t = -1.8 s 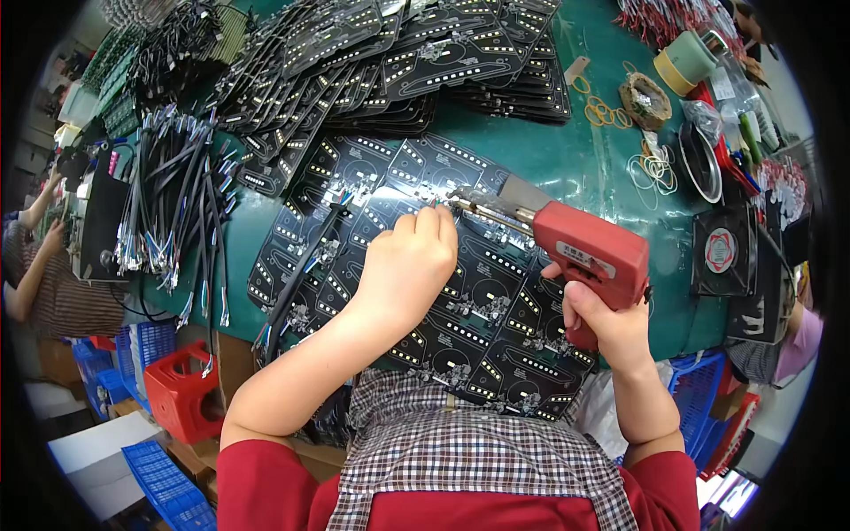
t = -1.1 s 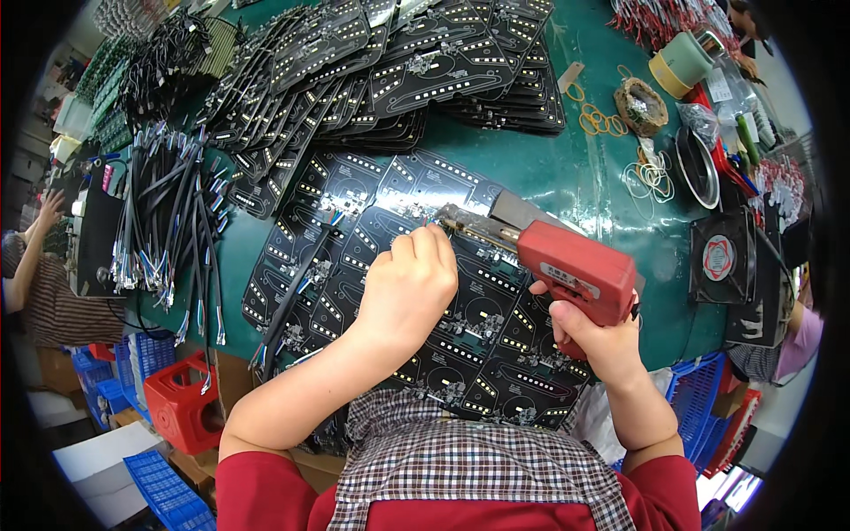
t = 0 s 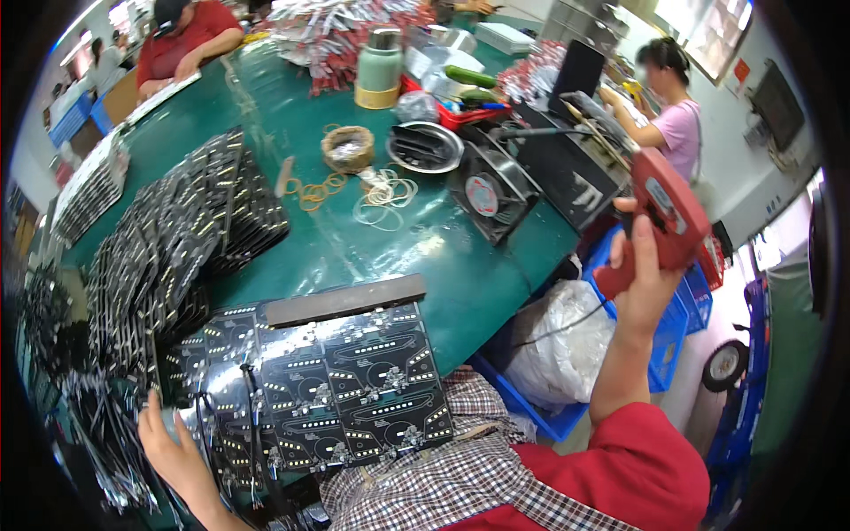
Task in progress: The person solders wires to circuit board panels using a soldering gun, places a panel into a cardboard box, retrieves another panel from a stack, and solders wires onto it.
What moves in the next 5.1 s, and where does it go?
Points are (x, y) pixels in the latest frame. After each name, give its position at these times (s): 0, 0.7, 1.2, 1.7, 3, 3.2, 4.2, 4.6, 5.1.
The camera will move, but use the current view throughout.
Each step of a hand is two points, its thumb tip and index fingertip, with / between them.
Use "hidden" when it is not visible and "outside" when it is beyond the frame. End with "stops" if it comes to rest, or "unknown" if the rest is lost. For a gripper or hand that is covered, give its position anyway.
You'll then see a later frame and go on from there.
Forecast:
red soldering gun: (660, 206) (454, 138) (567, 211) (506, 314) (449, 371) (496, 382) (480, 416) (484, 415) (498, 405)
black cable with colored wire ends: hidden hidden (123, 403) hidden (405, 448) (316, 481) (338, 461) stops
left hand: (170, 420)/(150, 396) (123, 446)/(104, 436) (112, 373)/(106, 373) (254, 439)/(251, 418) (400, 453)/(405, 443) (325, 493)/(308, 475) (348, 477)/(335, 463) (348, 481)/(335, 464) (349, 486)/(334, 462)
right hand: (643, 214)/(645, 188) (444, 149)/(442, 127) (570, 234)/(556, 214) (477, 390)/(497, 268) (419, 434)/(402, 335) (483, 449)/(449, 380) (478, 458)/(447, 414) (478, 455)/(451, 416) (484, 446)/(464, 432)

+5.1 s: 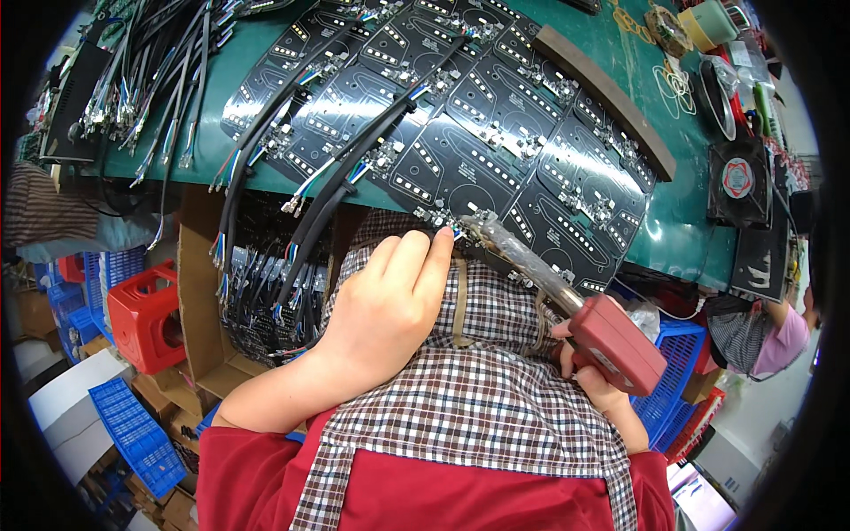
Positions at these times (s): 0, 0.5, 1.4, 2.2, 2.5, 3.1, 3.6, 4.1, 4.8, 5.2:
red soldering gun: (611, 339) (602, 341) (598, 341) (596, 342) (600, 345) (597, 346) (607, 343) (700, 273) (714, 249) (681, 261)
black cable with colored wire ends: (446, 235) (446, 237) (440, 236) (441, 239) (442, 237) (439, 251) (443, 244) (403, 300) stops
black cable with colored wire ends: hidden hidden hidden hidden hidden hidden hidden hidden (323, 39) (601, 309)
left hand: (417, 278)/(440, 233) (412, 282)/(444, 233) (421, 282)/(439, 233) (427, 280)/(442, 236) (433, 277)/(445, 238) (434, 275)/(448, 242) (437, 278)/(446, 245) (215, 46)/(214, 38) (362, 42)/(366, 19) (603, 327)/(610, 319)
right hand: (552, 363)/(556, 331) (560, 372)/(565, 322) (554, 372)/(560, 331) (552, 373)/(564, 317) (552, 379)/(560, 330) (548, 378)/(562, 329) (557, 376)/(569, 324) (687, 306)/(688, 250) (687, 286)/(692, 235) (617, 301)/(633, 249)

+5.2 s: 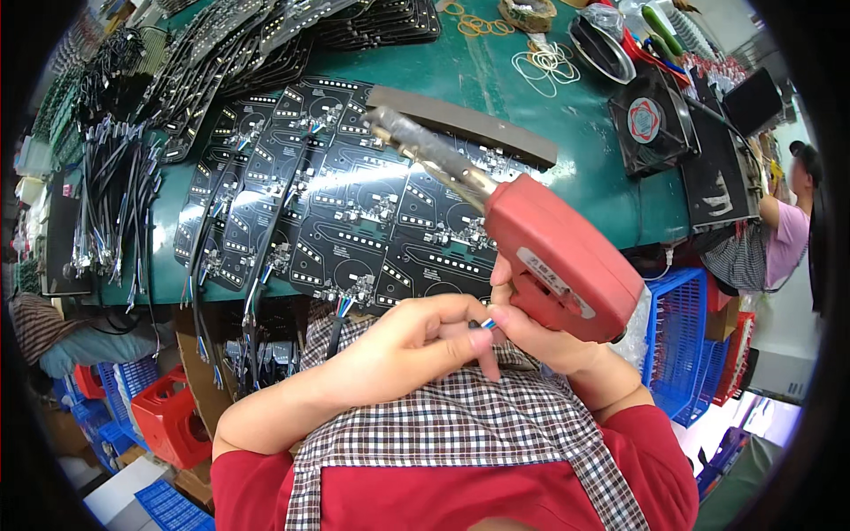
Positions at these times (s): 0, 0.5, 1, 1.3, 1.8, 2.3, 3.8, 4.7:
red soldering gun: (555, 252) (563, 293) (588, 244) (563, 254) (560, 264) (561, 271) (561, 279) (560, 283)
black cable with colored wire ends: (478, 327) (475, 326) (383, 240) (388, 239) (391, 240) (392, 241) (384, 250) (382, 254)
left hand: (486, 342)/(504, 330) (460, 332)/(463, 335) (357, 284)/(361, 233) (362, 278)/(363, 229) (359, 273)/(364, 232) (358, 279)/(364, 234) (367, 276)/(368, 233) (368, 273)/(371, 233)
right hand: (490, 315)/(490, 263) (490, 338)/(495, 289) (570, 301)/(559, 215) (545, 310)/(535, 228) (525, 321)/(525, 252) (523, 317)/(523, 264) (525, 329)/(521, 288) (520, 329)/(516, 296)

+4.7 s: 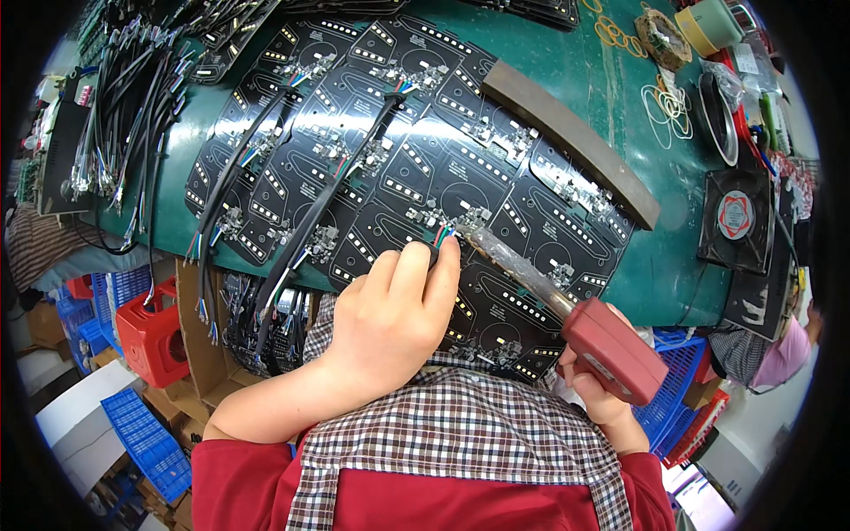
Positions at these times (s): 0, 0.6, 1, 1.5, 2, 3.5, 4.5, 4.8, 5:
red soldering gun: (608, 345) (611, 350) (602, 349) (649, 321) (650, 318) (667, 248) (669, 245) (662, 250) (659, 251)
black cable with colored wire ends: (436, 248) (432, 256) (437, 251) (386, 298) (335, 346) stops
black cable with colored wire ends: hidden hidden hidden hidden (158, 143) (484, 166) stops
left hand: (426, 283)/(446, 240) (424, 276)/(442, 244) (429, 280)/(446, 240) (451, 283)/(445, 241) (152, 103)/(147, 108) (458, 198)/(485, 156) (460, 204)/(492, 154) (460, 206)/(495, 152) (467, 206)/(486, 158)
right hand: (555, 376)/(563, 341) (559, 377)/(564, 347) (552, 376)/(564, 338) (620, 355)/(622, 303) (628, 344)/(638, 298) (640, 291)/(629, 236) (634, 291)/(630, 233) (631, 296)/(627, 251) (621, 295)/(623, 241)

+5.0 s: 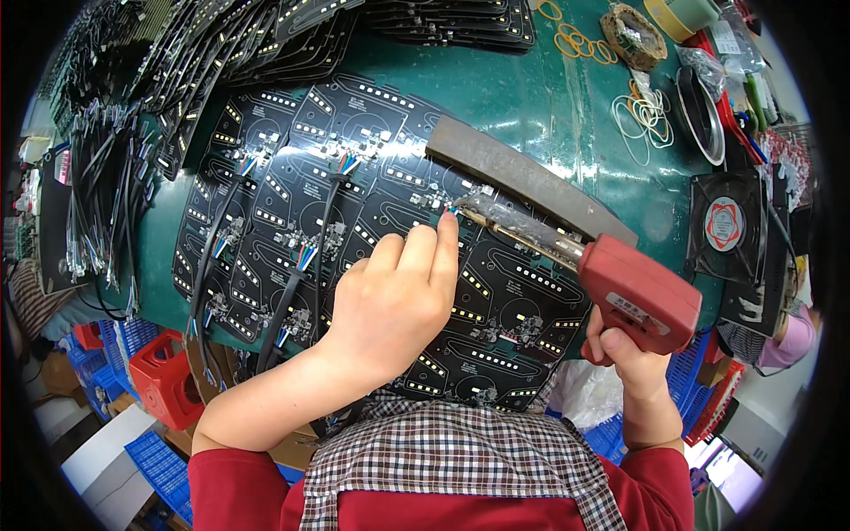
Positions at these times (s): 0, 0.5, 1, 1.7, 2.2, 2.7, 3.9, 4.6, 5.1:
red soldering gun: (632, 289) (637, 283) (627, 289) (635, 288) (629, 297) (630, 298) (585, 349) (615, 409) (571, 438)
black cable with colored wire ends: (450, 211) (449, 210) (448, 210) (452, 212) (448, 218) (450, 221) (335, 330) stops
black cable with colored wire ends: hidden hidden hidden hidden hidden hidden hidden (289, 316) (418, 373)
left hand: (428, 269)/(441, 220) (428, 267)/(439, 220) (428, 267)/(438, 217) (424, 270)/(439, 218) (431, 265)/(442, 223) (436, 270)/(452, 219) (130, 194)/(119, 181) (240, 319)/(251, 293) (397, 398)/(412, 378)
right hand: (591, 339)/(595, 279) (605, 338)/(603, 272) (591, 337)/(594, 273) (599, 340)/(600, 283) (595, 349)/(598, 281) (593, 356)/(596, 293) (548, 359)/(566, 322) (579, 435)/(596, 371) (528, 464)/(538, 414)

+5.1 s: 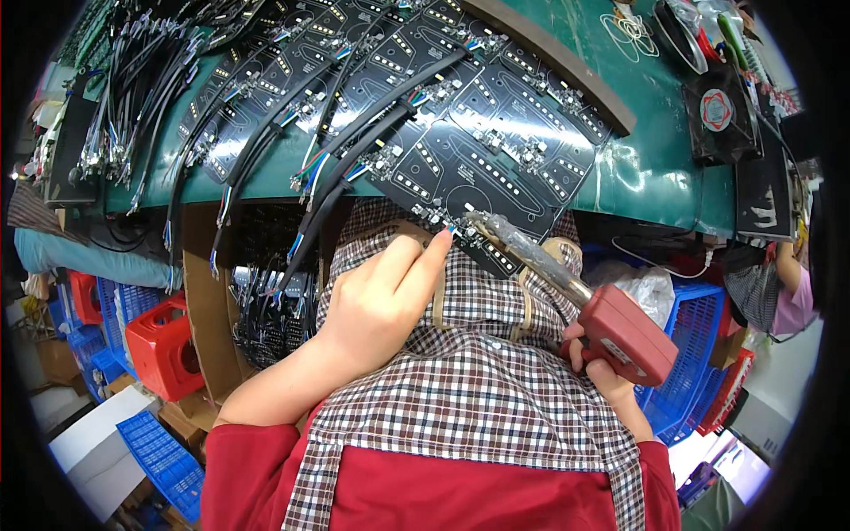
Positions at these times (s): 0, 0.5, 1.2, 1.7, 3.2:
red soldering gun: (622, 329) (608, 329) (611, 338) (607, 337) (616, 354)
left hand: (422, 272)/(441, 234) (423, 268)/(439, 233) (419, 277)/(442, 234) (419, 277)/(442, 235) (445, 274)/(464, 248)
right hand: (578, 368)/(579, 308) (559, 369)/(583, 295) (565, 378)/(590, 297) (557, 371)/(581, 306) (560, 380)/(585, 327)

